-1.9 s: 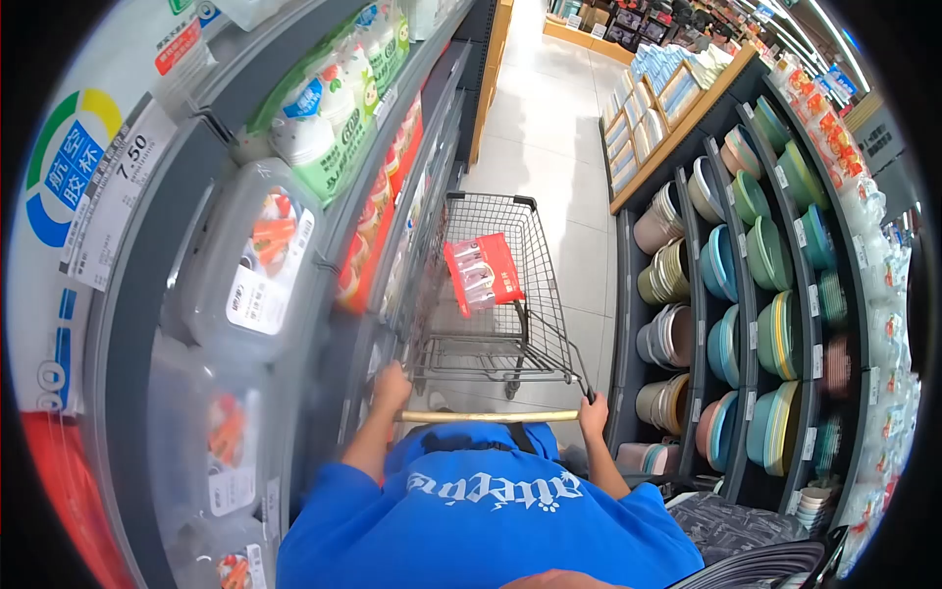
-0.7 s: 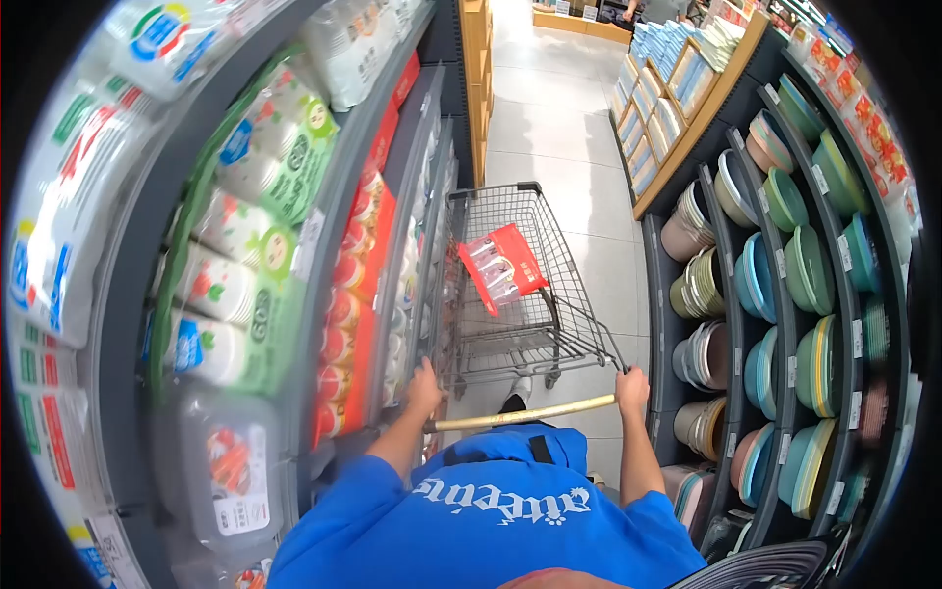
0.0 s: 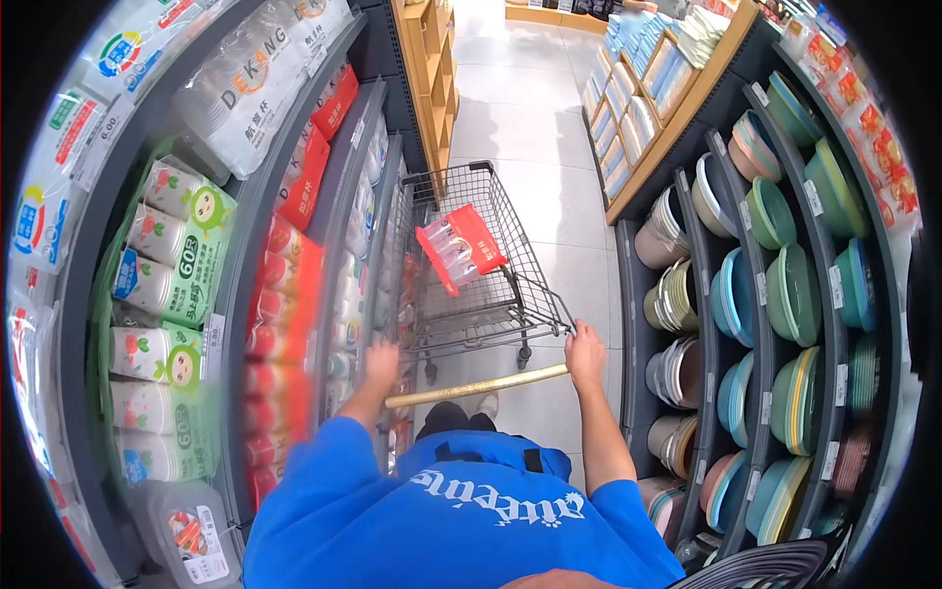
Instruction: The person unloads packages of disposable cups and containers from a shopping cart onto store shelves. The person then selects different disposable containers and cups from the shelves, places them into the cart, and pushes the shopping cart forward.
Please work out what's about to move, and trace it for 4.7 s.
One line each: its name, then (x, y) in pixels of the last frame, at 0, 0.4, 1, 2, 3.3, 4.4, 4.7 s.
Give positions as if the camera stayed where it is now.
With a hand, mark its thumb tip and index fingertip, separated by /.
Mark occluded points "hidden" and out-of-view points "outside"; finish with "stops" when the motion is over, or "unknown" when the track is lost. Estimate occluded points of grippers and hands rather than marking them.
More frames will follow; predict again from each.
metal wire shopping cart: (471, 272) (469, 240) (471, 199) (453, 171) (466, 201) (470, 181) (470, 185)
red pack of disposable cups: (461, 247) (461, 247) (461, 247) (461, 247) (475, 252) (452, 230) (458, 224)
left hand: (390, 360)/(391, 353) (397, 339)/(396, 329) (408, 300)/(409, 299) (412, 288)/(407, 280) (438, 219)/(430, 218) (458, 166)/(454, 163) (452, 163)/(447, 157)
right hand: (573, 336)/(580, 325) (579, 302)/(585, 303) (589, 273)/(592, 276) (582, 262)/(587, 266) (574, 271)/(576, 274) stops

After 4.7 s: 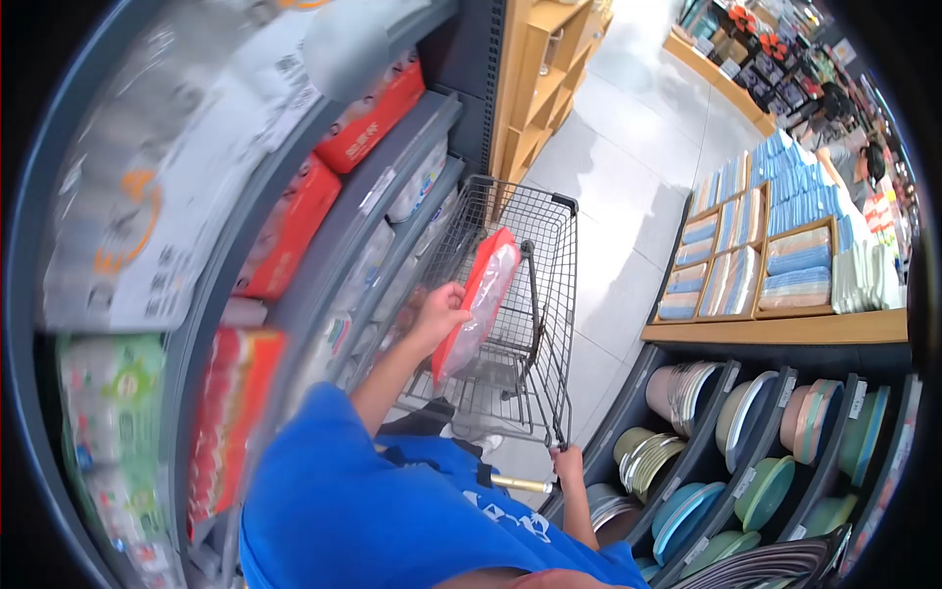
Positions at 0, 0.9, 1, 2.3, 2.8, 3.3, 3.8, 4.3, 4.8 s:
metal wire shopping cart: (493, 317) (445, 344) (445, 344) (445, 344) (445, 344) (445, 344) (445, 344) (445, 344) (453, 347)
red pack of disposable cups: (478, 302) (511, 355) (525, 364) (346, 176) (378, 135) (387, 128) (391, 133) (385, 130) (384, 128)
left hand: (470, 314)/(469, 300) (374, 389)/(415, 379) (359, 397)/(404, 372) (322, 229)/(311, 226) (348, 226)/(338, 205) (352, 231)/(348, 187) (366, 222)/(356, 185) (359, 227)/(358, 188) (394, 386)/(390, 362)
right hand: (552, 452)/(554, 454) (556, 422)/(539, 400) (561, 419)/(541, 394) (521, 456)/(528, 450) (521, 455)/(528, 450) (517, 456)/(523, 451) (506, 456)/(513, 453) (507, 455)/(517, 450) (492, 455)/(516, 438)

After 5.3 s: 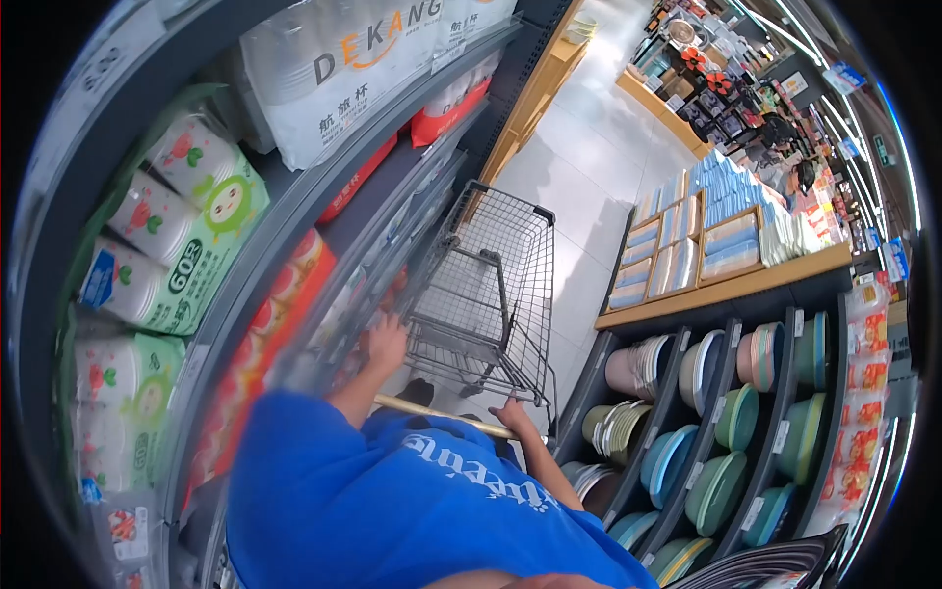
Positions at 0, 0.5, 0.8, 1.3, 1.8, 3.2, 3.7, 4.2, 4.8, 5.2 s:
metal wire shopping cart: (478, 302) (464, 357) (463, 390) (451, 421) (433, 451) outside outside outside outside hidden
left hand: (401, 340)/(399, 329) (375, 413)/(371, 410) (370, 442)/(363, 439) (356, 471)/(350, 471) (337, 484)/(332, 484) (269, 556)/(269, 553) (266, 588)/(265, 587) outside outside outside
right hand: (486, 409)/(517, 391) (482, 453)/(487, 455) (494, 477)/(504, 471) (487, 492)/(511, 489) (470, 506)/(485, 502) (381, 586)/(392, 580) outside outside outside outside

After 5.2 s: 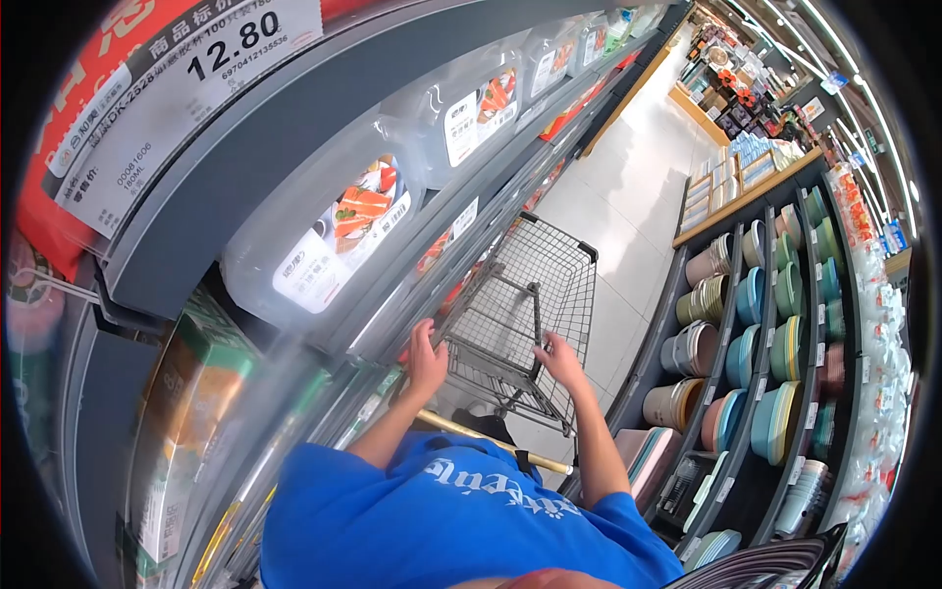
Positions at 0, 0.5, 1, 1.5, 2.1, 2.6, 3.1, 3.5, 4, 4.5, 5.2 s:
metal wire shopping cart: (515, 321) (515, 321) (515, 321) (515, 321) (515, 321) (515, 321) (515, 321) (515, 321) (531, 314) (534, 274) (577, 249)
pack of clear plastic food containers: (439, 246) (439, 246) (467, 241) (523, 359) (524, 379) (503, 346) (509, 360) (499, 358) (512, 352) (482, 338) (525, 282)
left hand: (442, 344)/(430, 321) (442, 314)/(394, 281) (467, 339)/(434, 295) (514, 426)/(547, 407) (512, 421)/(514, 368) (463, 337)/(463, 312) (467, 344)/(473, 316) (464, 349)/(461, 340) (451, 400)/(444, 392) (453, 398)/(445, 393) (473, 377)/(463, 372)
right hand: (534, 351)/(545, 335) (471, 233)/(485, 184) (496, 262)/(504, 222) (529, 350)/(516, 343) (551, 362)/(533, 353) (553, 359)/(538, 342) (559, 387)/(541, 356) (539, 370)/(534, 357) (528, 345)/(532, 350) (477, 324)/(514, 322) (577, 359)/(588, 354)

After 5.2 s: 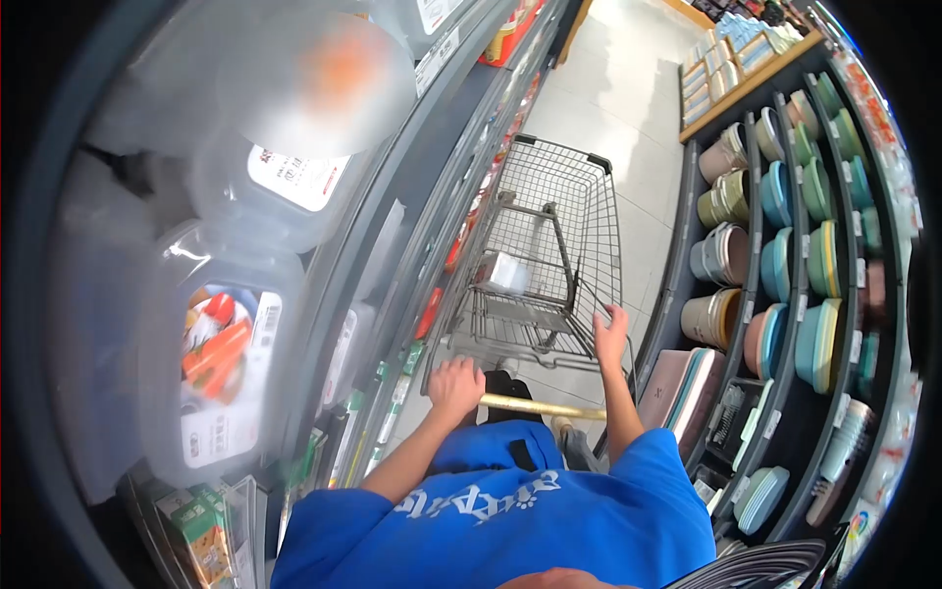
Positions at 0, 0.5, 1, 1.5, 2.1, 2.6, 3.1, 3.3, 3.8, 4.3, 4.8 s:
metal wire shopping cart: (542, 262) (593, 238) (628, 192) (647, 151) (643, 104) (631, 60) (630, 35) (632, 30) (638, 14) stops
left hand: (479, 372)/(467, 368) (513, 324)/(499, 312) (520, 245)/(515, 260) (534, 202)/(533, 222) (543, 155)/(544, 169) (556, 111)/(556, 124) (569, 76)/(568, 90) (573, 69)/(571, 82) (582, 45)/(584, 56) (588, 37)/(590, 45) (569, 18)/(559, 22)
right hand: (594, 318)/(606, 309) (643, 356)/(655, 355) (665, 310)/(675, 310) (680, 258)/(680, 260) (684, 209)/(685, 213) (683, 164)/(688, 171) (686, 130)/(689, 141) (686, 123)/(689, 134) (687, 95)/(689, 103) (687, 83)/(689, 90) (684, 87)/(686, 94)

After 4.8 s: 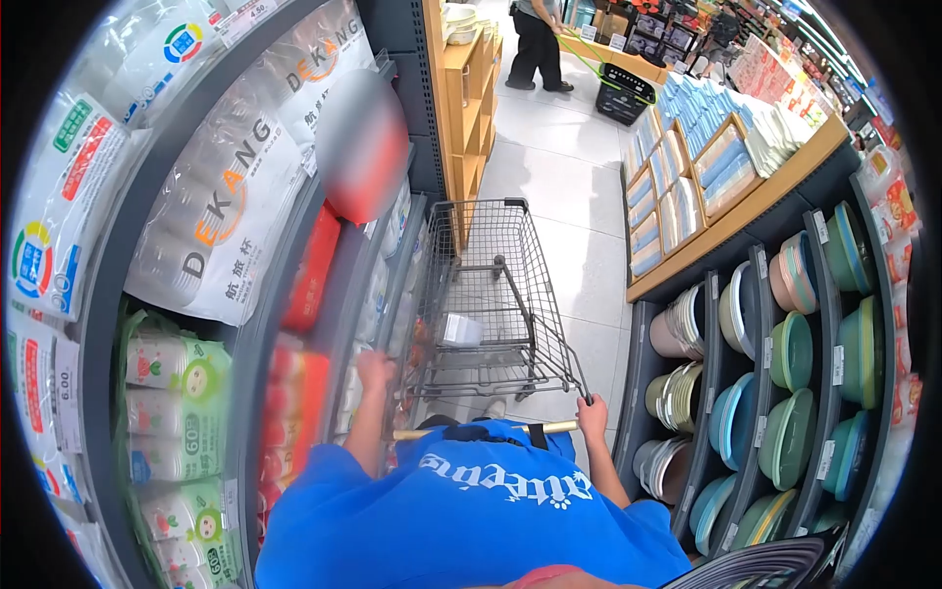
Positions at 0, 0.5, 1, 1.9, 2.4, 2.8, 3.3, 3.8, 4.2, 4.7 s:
metal wire shopping cart: (486, 309) (497, 301) (506, 298) (501, 300) (497, 300) (501, 356) stops
white and clear pack of plastic cups: (368, 317) (368, 317) (379, 294) (440, 273) (534, 334) (531, 340) (538, 329) (540, 297) (523, 240) (501, 243)
white and clear pack of plastic cups: (393, 228) (393, 228) (393, 228) (440, 217) (452, 219) (452, 219) (452, 219) (452, 219) hidden hidden
left hand: (385, 351)/(379, 352) (361, 327)/(356, 340) (352, 328)/(356, 331) (423, 290)/(428, 289) (505, 348)/(507, 352) (515, 352)/(517, 360) (431, 293)/(449, 288) (470, 334)/(464, 295) (434, 302)/(434, 276) (422, 305)/(422, 279)
right hand: (580, 399)/(584, 402) (582, 399)/(585, 403) (584, 398)/(586, 402) (584, 395)/(587, 399) (582, 398)/(588, 398) (580, 392)/(606, 371) (588, 359)/(584, 334) (608, 343)/(588, 330) (601, 351)/(577, 332) (591, 349)/(569, 332)

